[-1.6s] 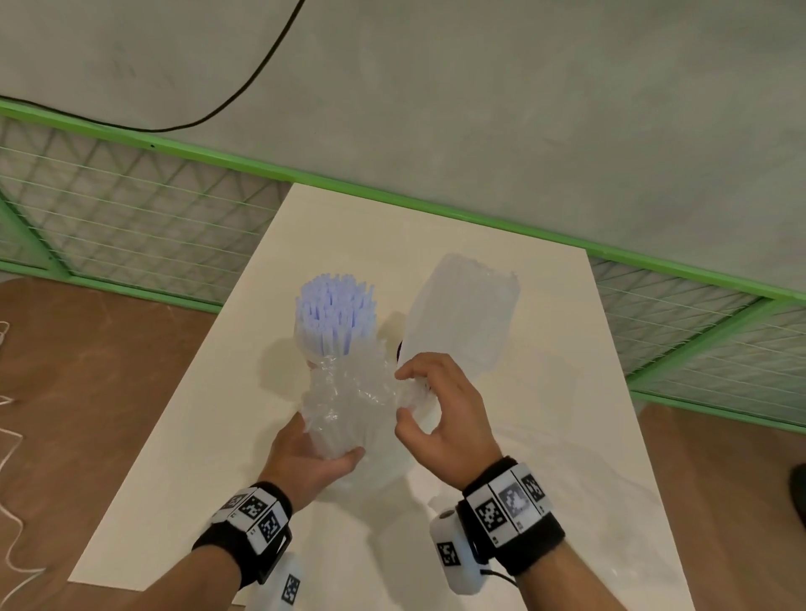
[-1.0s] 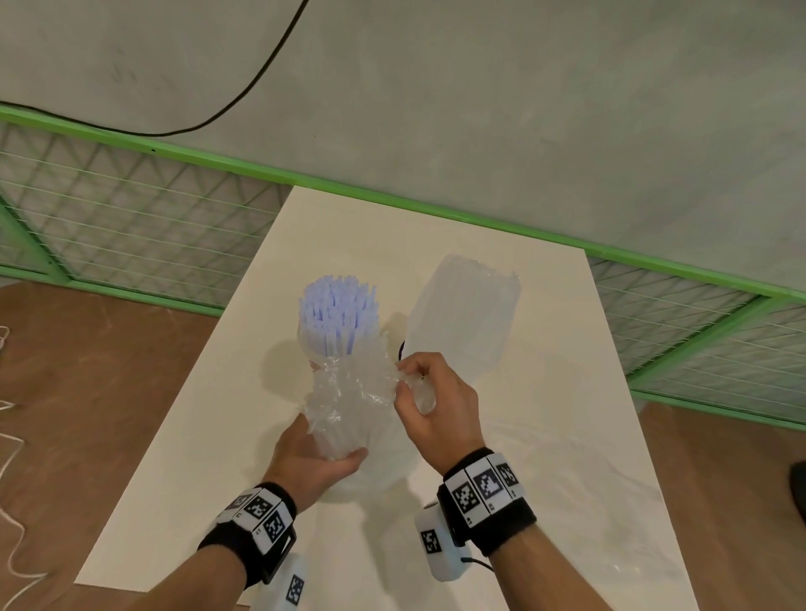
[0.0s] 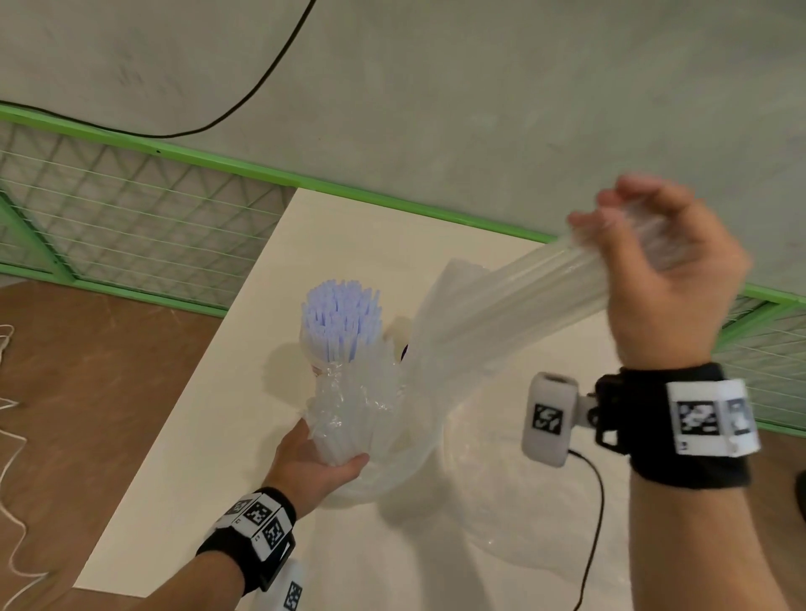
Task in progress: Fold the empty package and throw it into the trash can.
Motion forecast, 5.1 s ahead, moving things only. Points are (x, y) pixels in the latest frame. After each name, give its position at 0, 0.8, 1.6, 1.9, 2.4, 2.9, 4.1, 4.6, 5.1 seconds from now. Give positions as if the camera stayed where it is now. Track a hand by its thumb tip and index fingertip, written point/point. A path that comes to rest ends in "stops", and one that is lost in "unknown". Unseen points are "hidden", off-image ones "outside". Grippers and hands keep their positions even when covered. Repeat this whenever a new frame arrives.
single clear straw: hidden (410, 468) (452, 422) (474, 398) (521, 286) hidden hidden hidden hidden
bunch of clear straws: hidden hidden hidden hidden hidden hidden (407, 396) (484, 345) (528, 280)
right hand: (599, 216)/(618, 188) (475, 299)/(466, 269) (434, 455)/(400, 460) (451, 390)/(436, 371) (524, 283)/(532, 258) (414, 407)/(416, 345) (392, 390)/(388, 374) (507, 285)/(513, 273) (581, 189)/(590, 175)

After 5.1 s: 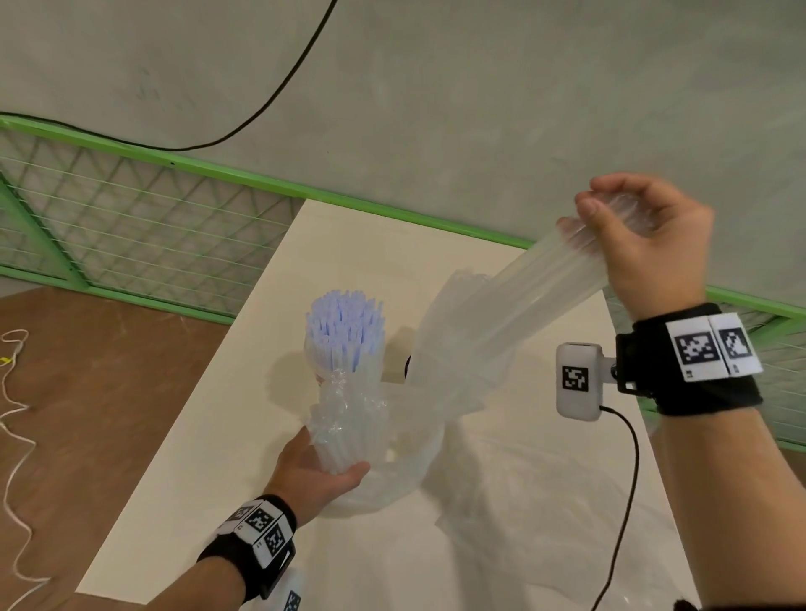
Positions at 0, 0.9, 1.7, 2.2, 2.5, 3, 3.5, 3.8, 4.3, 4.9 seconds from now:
right hand: (581, 204)/(590, 191) (531, 211)/(532, 193) (451, 328)/(456, 285) (463, 306)/(455, 284) (473, 382)/(482, 361) (408, 419)/(398, 364) (382, 408)/(366, 368) (378, 404)/(363, 370) (383, 375)/(373, 362) (396, 366)/(392, 328)

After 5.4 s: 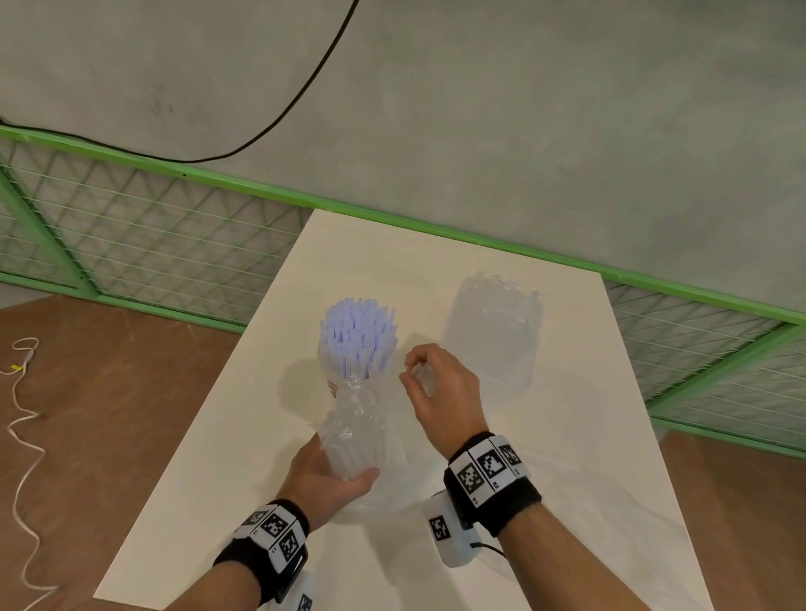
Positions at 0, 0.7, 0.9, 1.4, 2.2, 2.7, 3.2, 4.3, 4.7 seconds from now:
bunch of clear straws: (419, 385) (526, 343) (586, 286) (551, 303) hidden hidden hidden hidden hidden
bunch of clear straws: hidden hidden hidden hidden hidden hidden (368, 418) (395, 409) (421, 438)
bunch of clear straws: (353, 433) (354, 434) (356, 433) (355, 433) (354, 434) (354, 435) (347, 445) (344, 441) (333, 434)
right hand: (407, 374)/(408, 367) (560, 271)/(580, 253) (656, 209)/(680, 188) (565, 227)/(575, 205) (477, 332)/(463, 299) (429, 421)/(440, 368) (376, 459)/(363, 369) (383, 429)/(380, 398) (431, 473)/(395, 425)

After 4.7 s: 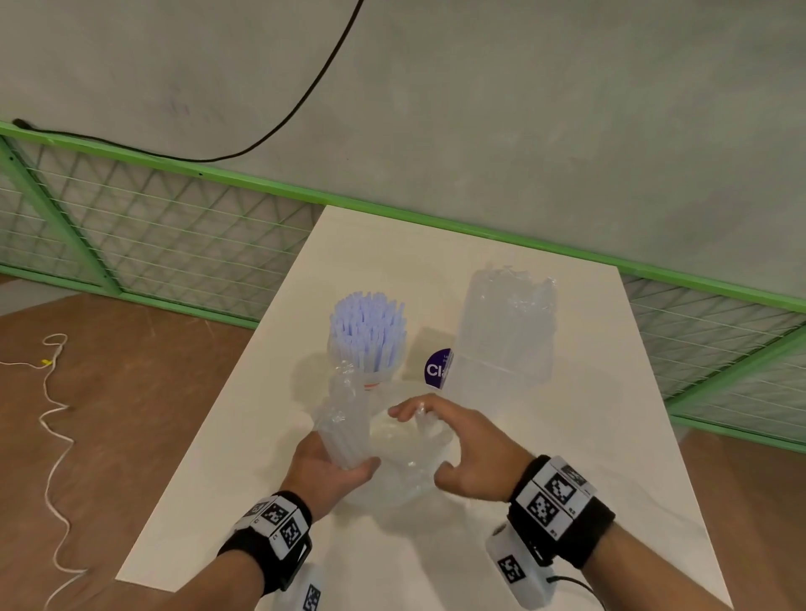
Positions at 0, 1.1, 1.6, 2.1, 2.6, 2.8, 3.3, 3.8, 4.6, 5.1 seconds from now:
bunch of clear straws: (428, 431) (427, 408) (580, 297) (565, 281) (564, 291) (546, 299) hidden hidden hidden hidden
bunch of clear straws: hidden hidden hidden hidden hidden hidden hidden hidden (390, 402) (408, 401)
bunch of clear straws: (343, 426) (352, 425) (353, 424) (352, 424) (352, 425) (352, 424) (352, 424) (352, 425) (358, 421) (362, 410)
left hand: (382, 464)/(364, 435) (386, 456)/(365, 425) (386, 455)/(362, 423) (385, 457)/(359, 423) (385, 458)/(361, 425) (385, 457)/(360, 423) (386, 458)/(360, 427) (386, 460)/(361, 425) (403, 434)/(392, 398) (408, 420)/(397, 392)
right hand: (439, 465)/(402, 417) (402, 394)/(402, 390) (622, 222)/(656, 218) (592, 200)/(615, 192) (568, 220)/(579, 206) (519, 281)/(531, 272) (512, 342)/(497, 304) (495, 328)/(487, 296) (387, 415)/(376, 370) (392, 394)/(393, 369)

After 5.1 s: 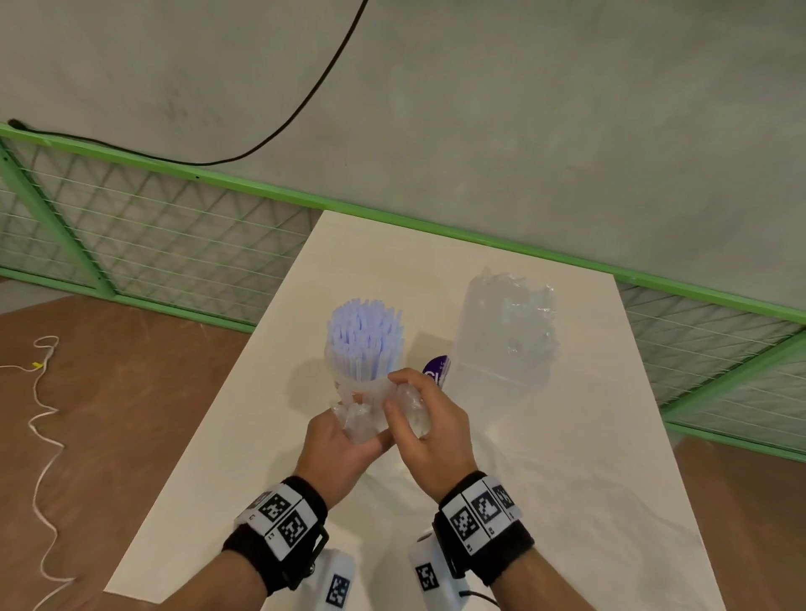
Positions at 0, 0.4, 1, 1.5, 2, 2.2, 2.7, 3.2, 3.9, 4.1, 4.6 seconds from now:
bunch of clear straws: (405, 411) (423, 411) (441, 432) (582, 324) (557, 313) (528, 322) hidden hidden hidden hidden hidden
single clear straw: hidden hidden hidden hidden hidden hidden hidden (443, 409) (549, 327) (570, 304) hidden
left hand: (405, 430)/(394, 401) (395, 419)/(394, 414) (410, 422)/(400, 426) (399, 430)/(387, 445) stops
right hand: (390, 403)/(391, 378) (400, 402)/(400, 394) (410, 423)/(413, 421) (610, 240)/(625, 225) (575, 226)/(579, 217) (507, 303)/(514, 299) (469, 372)/(464, 350) (438, 408)/(445, 406) (595, 268)/(614, 255) (628, 248)/(649, 237) (515, 363)/(510, 349)

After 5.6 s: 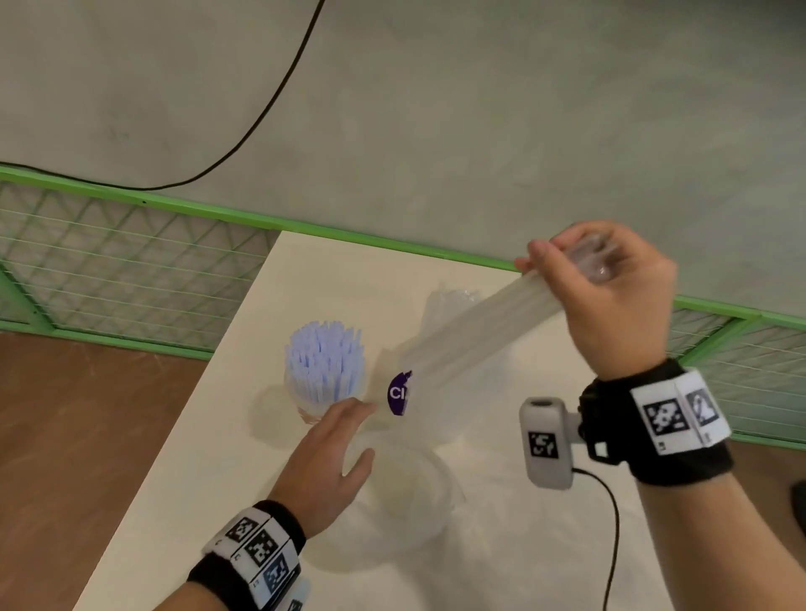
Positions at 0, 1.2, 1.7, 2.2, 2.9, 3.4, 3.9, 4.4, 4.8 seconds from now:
clear plastic package: (388, 504) (388, 504) (388, 504) (388, 504) (388, 504) (388, 504) (388, 504) (388, 504) (388, 471)
left hand: (374, 450)/(383, 408) (415, 380)/(412, 364) (429, 371)/(418, 352) (458, 311)/(449, 281) (468, 326)/(465, 288) (480, 336)/(479, 298) (464, 325)/(460, 290) (333, 477)/(308, 446) (304, 459)/(298, 468)
right hand: (533, 246)/(547, 249) (410, 370)/(406, 324) (444, 319)/(438, 305) (478, 316)/(488, 291) (471, 316)/(482, 288) (484, 330)/(483, 301) (472, 320)/(482, 294) (451, 483)/(460, 471) (477, 471)/(475, 470)

